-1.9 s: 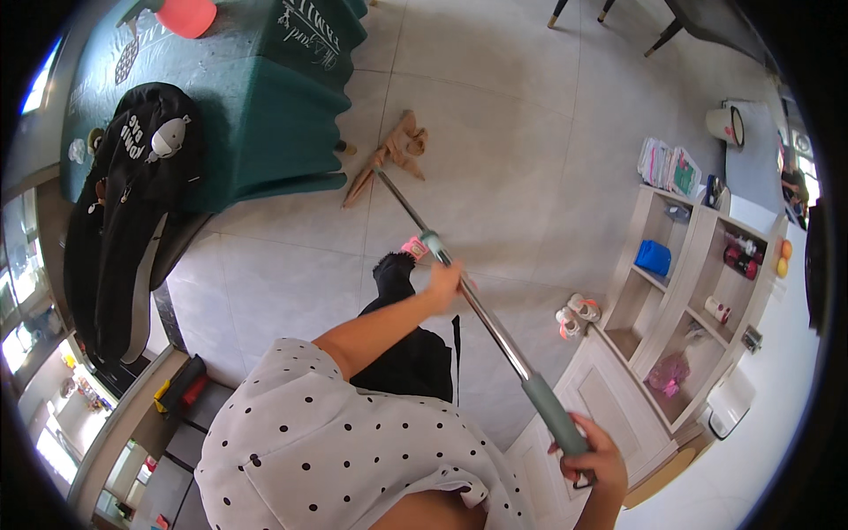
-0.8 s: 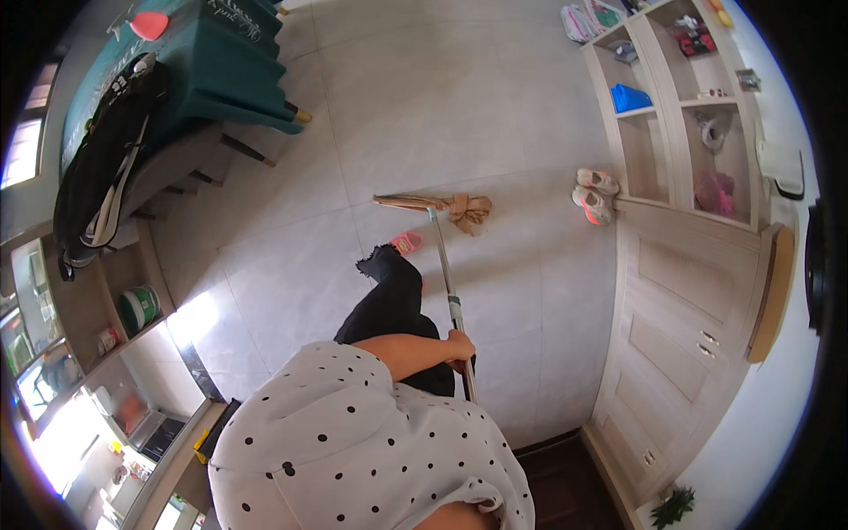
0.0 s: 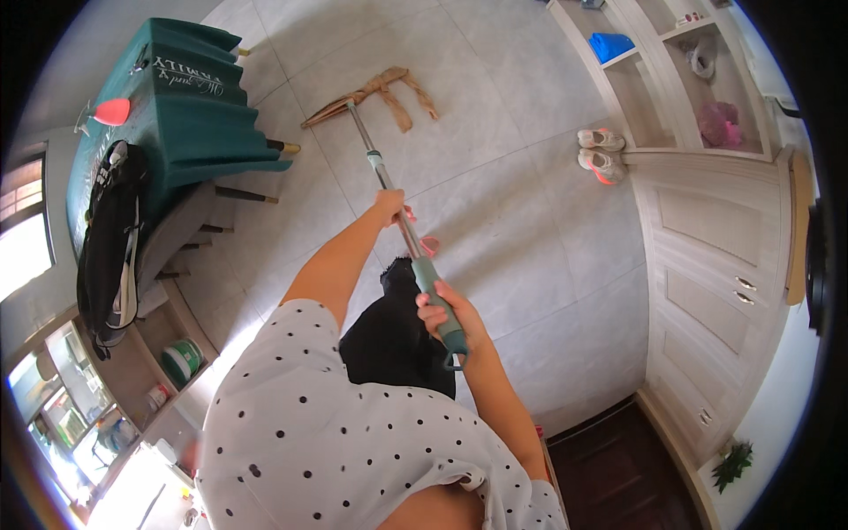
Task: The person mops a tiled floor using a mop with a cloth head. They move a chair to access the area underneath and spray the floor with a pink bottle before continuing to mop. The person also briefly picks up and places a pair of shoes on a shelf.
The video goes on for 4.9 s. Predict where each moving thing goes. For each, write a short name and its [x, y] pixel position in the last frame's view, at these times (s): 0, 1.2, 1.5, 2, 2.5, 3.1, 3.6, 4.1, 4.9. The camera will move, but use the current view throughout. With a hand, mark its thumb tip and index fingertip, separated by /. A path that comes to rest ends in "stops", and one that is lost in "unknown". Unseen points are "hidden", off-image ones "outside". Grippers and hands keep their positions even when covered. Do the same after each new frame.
mop with green grip and tan cloth head: [376, 162] [408, 200] [454, 276] [473, 209] [525, 305] [515, 397] [443, 312] [519, 379] [589, 469]
left hand: [406, 196]/[401, 201] [407, 249]/[404, 249] [466, 345]/[457, 337] [466, 262]/[455, 263] [477, 336]/[477, 332] [504, 411]/[487, 401] [424, 275]/[418, 277] [510, 403]/[502, 406] [511, 401]/[507, 396]
right hand: [444, 288]/[429, 284] [454, 347]/[440, 345] [488, 445]/[473, 439] [498, 378]/[483, 357] [513, 430]/[503, 415] [526, 498]/[518, 482] [476, 367]/[463, 359] [528, 483]/[519, 473] [515, 498]/[508, 495]

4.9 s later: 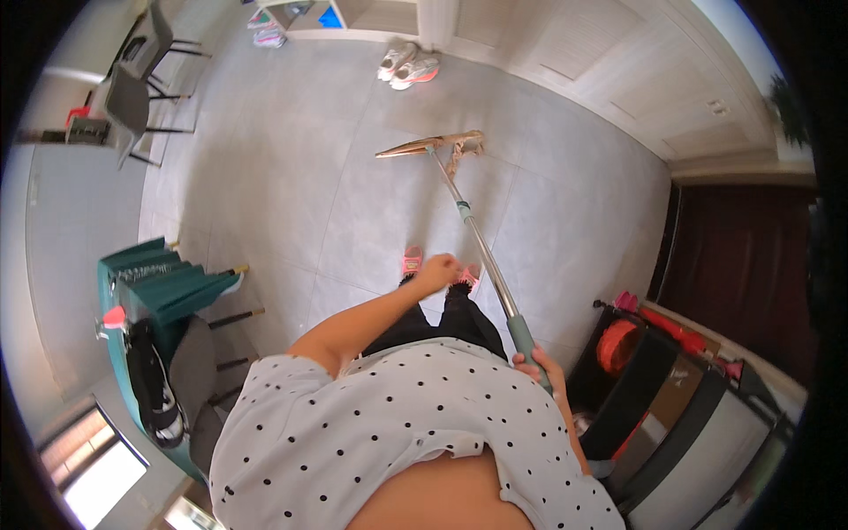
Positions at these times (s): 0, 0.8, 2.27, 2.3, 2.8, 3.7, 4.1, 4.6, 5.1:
mop with green grip and tan cloth head: [465, 211] [519, 200] [522, 29] [523, 30] [519, 30] [511, 31] stops
white and orange sneaker: [396, 60] [396, 60] [396, 60] [396, 60] [396, 60] [396, 60] [399, 60] [378, 45] [383, 26]
white and orange sneaker: [416, 72] [416, 72] [416, 72] [416, 72] [416, 72] [420, 76] [417, 73] [379, 67] [374, 43]
left hand: [457, 268]/[455, 268] [340, 276]/[338, 267] [290, 142]/[293, 146] [292, 144]/[295, 148] [328, 144]/[331, 148] [379, 91]/[379, 87] [384, 97]/[385, 92] stops
right hand: [535, 351]/[523, 354] [556, 272]/[551, 264] outside outside [499, 53]/[499, 56] [414, 75]/[421, 76] [407, 72]/[416, 75] [395, 51]/[394, 53] [389, 45]/[392, 43]

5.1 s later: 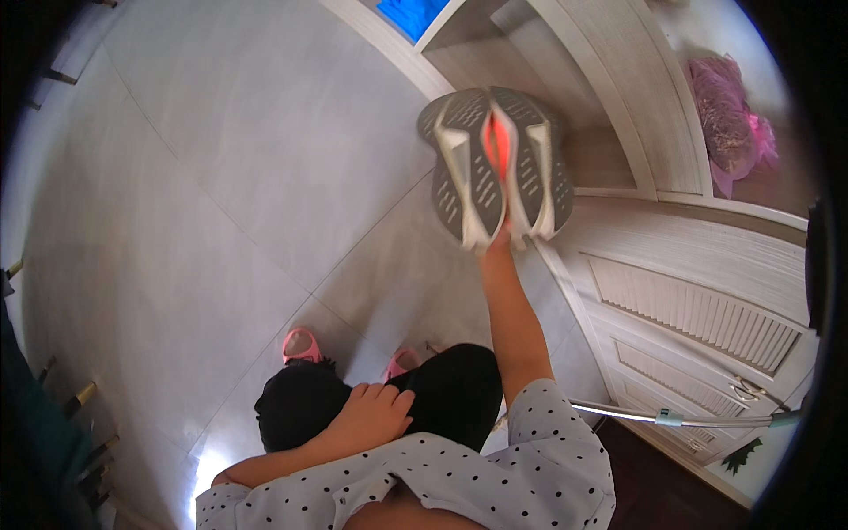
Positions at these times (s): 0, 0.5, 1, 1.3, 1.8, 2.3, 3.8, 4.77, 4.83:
mop with green grip and tan cloth head: [668, 417] [668, 417] [668, 417] [668, 417] [668, 417] [668, 417] [635, 456] hidden hidden
white and orange sneaker: [533, 162] [552, 124] [558, 133] [554, 134] [556, 141] [563, 142] [552, 147] stops
white and orange sneaker: [464, 162] [519, 104] [511, 111] [511, 110] [529, 108] [528, 97] [512, 98] stops
left hand: [406, 424]/[408, 399] [350, 401]/[341, 379] [362, 396]/[356, 374] [414, 240]/[407, 228] [526, 140]/[507, 113] [518, 125]/[505, 102] [269, 401]/[279, 387] outside outside
right hand: [483, 186]/[485, 176] [521, 90]/[527, 82] [534, 135]/[523, 125] [537, 139]/[526, 126] [519, 156]/[510, 151] [520, 168]/[518, 168] [629, 457]/[633, 455] unknown

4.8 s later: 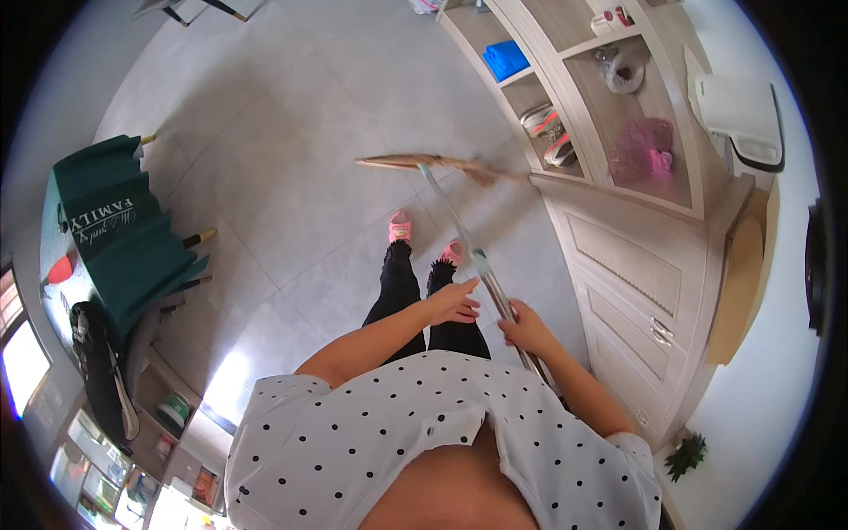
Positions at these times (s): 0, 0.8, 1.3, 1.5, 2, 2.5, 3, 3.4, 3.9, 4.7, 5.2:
mop with green grip and tan cloth head: [480, 260] [485, 194] [504, 226] [514, 270] [496, 237] [505, 335] [460, 381] [425, 449] [459, 454] [443, 476] [429, 479]
left hand: [477, 282]/[476, 291] [478, 235]/[475, 239] [481, 256]/[474, 260] [477, 298]/[474, 299] [466, 261]/[455, 262] [461, 358]/[456, 352] [409, 403]/[409, 397] [394, 473]/[384, 477] [397, 442]/[396, 443] [346, 432]/[347, 433] [357, 470]/[360, 468]
right hand: [501, 328]/[506, 309] [529, 372]/[519, 351] [510, 367]/[501, 354] [496, 408]/[489, 400] [484, 383]/[474, 362] [453, 450]/[446, 430] [415, 468]/[413, 454] [379, 509]/[376, 496] [409, 494]/[405, 484] [419, 494]/[414, 490] [432, 474]/[429, 473]

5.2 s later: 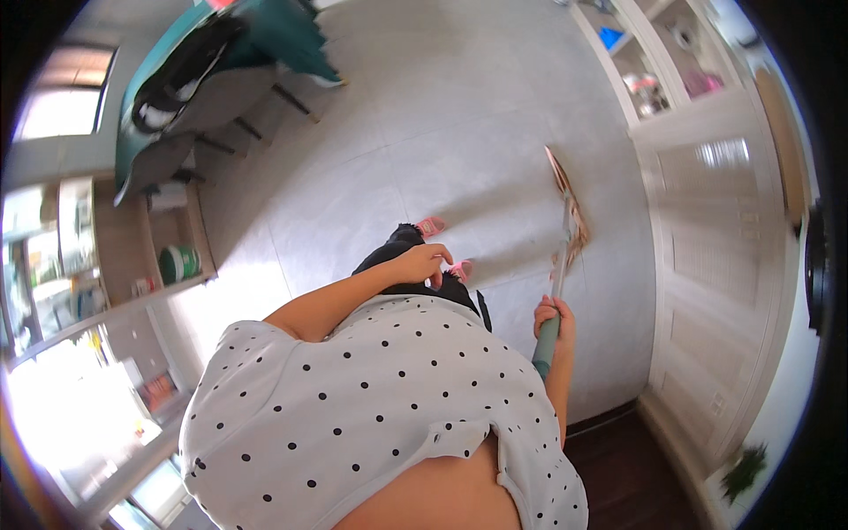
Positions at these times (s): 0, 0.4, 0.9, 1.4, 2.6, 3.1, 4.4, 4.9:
mop with green grip and tan cloth head: [556, 289] [520, 219] [401, 175] [332, 149] [350, 105] [352, 110] [415, 121] [402, 149]
black tennis bag: [186, 69] [186, 69] [186, 69] [186, 69] [163, 56] [160, 78] stops
gray padded chair: [232, 95] [232, 95] [232, 95] [232, 95] [232, 95] [232, 95] [239, 152] [247, 195]
left hand: [442, 261]/[446, 267] [342, 248]/[347, 245] [249, 225]/[255, 224] [133, 139]/[136, 140] [115, 46]/[116, 45] [165, 113]/[175, 98] [224, 212]/[231, 184] [234, 276]/[234, 254]
right hand: [552, 299]/[548, 299] [532, 246]/[530, 248] [416, 170]/[414, 175] [328, 147]/[330, 148] [350, 101]/[351, 104] [351, 105]/[356, 112] [458, 117]/[455, 118] [444, 144]/[442, 149]

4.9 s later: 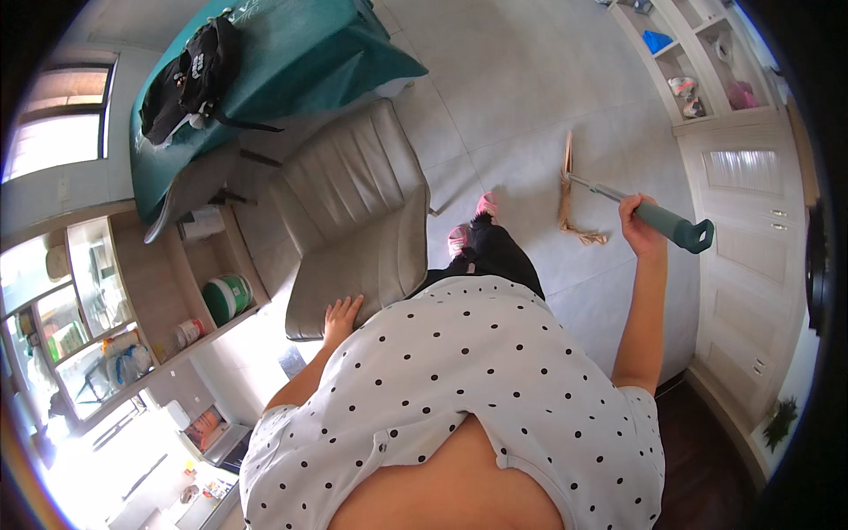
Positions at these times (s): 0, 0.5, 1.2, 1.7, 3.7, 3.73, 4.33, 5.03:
mop with green grip and tan cloth head: [599, 189] [614, 182] [649, 178] [658, 181] [628, 127] [624, 122] [581, 144] [581, 144]
gray padded chair: [355, 219] [411, 165] [500, 132] [554, 111] [537, 13] [537, 13] [531, 30] [530, 13]
left hand: [358, 319]/[357, 294] [451, 230]/[438, 193] [573, 149]/[544, 119] [596, 179]/[588, 141] [639, 126]/[655, 106] [633, 122]/[649, 103] [541, 86]/[545, 101] [531, 58]/[528, 69]
right hand: [645, 194]/[642, 199] [663, 184]/[661, 187] [706, 196]/[690, 194] [710, 197]/[700, 195] [634, 98]/[632, 99] [638, 80]/[637, 80] [605, 25]/[616, 26] [615, 19]/[613, 29]

